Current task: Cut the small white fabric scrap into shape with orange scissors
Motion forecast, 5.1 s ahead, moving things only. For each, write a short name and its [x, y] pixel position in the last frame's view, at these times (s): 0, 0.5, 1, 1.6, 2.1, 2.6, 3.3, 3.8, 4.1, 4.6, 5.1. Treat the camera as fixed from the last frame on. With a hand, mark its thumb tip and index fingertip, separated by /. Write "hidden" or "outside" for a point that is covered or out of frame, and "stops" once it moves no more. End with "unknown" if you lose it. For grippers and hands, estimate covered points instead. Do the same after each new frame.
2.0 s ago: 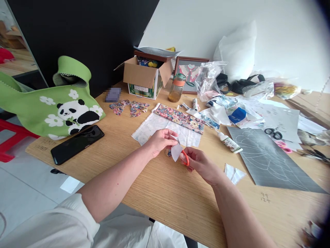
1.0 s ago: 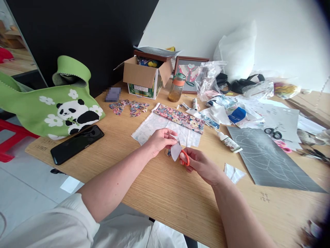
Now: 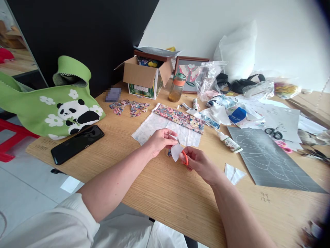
orange-handled scissors: [184, 155] [185, 156] [185, 155] [185, 155] [184, 155] [184, 155] [184, 155] [190, 150] [186, 153] stops
right hand: [178, 154]/[184, 160] [178, 153]/[185, 161] [178, 154]/[185, 161] [179, 154]/[184, 161] [178, 154]/[184, 161] [177, 154]/[184, 162] [176, 155]/[185, 161] [184, 148]/[189, 157] [181, 153]/[186, 161] [179, 154]/[185, 162] [178, 154]/[185, 161]

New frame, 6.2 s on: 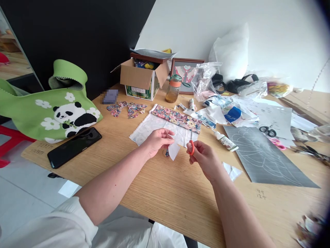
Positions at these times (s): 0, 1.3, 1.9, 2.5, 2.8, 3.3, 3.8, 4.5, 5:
orange-handled scissors: [192, 145] [191, 144] [185, 145] [181, 151] stops
small white fabric scrap: [173, 149] [175, 150] [175, 153] [172, 143] [172, 144] stops
left hand: [175, 142]/[174, 136] [178, 149]/[179, 137] [180, 152]/[181, 142] [176, 139]/[172, 131] [175, 139]/[172, 131] stops
right hand: [185, 144]/[189, 151] [186, 144]/[188, 144] [181, 148]/[186, 143] [176, 151]/[176, 153] [175, 153]/[175, 158] stops

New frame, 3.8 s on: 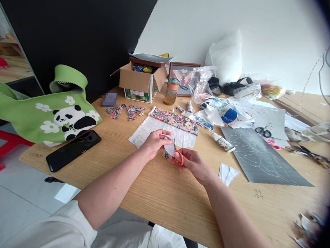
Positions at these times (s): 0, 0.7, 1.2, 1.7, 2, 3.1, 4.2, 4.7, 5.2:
orange-handled scissors: [178, 153] [178, 153] [177, 152] [177, 152] [177, 152] [177, 153] [186, 146] [179, 152] [179, 153]
right hand: [174, 154]/[175, 160] [174, 154]/[175, 160] [173, 153]/[175, 160] [173, 153]/[175, 160] [172, 152]/[176, 161] [171, 153]/[179, 161] [181, 144]/[181, 150] [174, 152]/[177, 160] [174, 152]/[179, 160]

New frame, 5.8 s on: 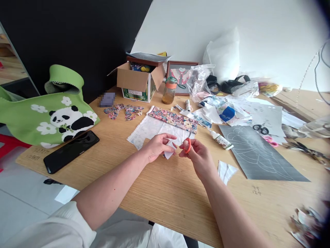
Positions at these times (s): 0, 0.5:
left hand: [176, 151]/[177, 139] [178, 158]/[180, 143]

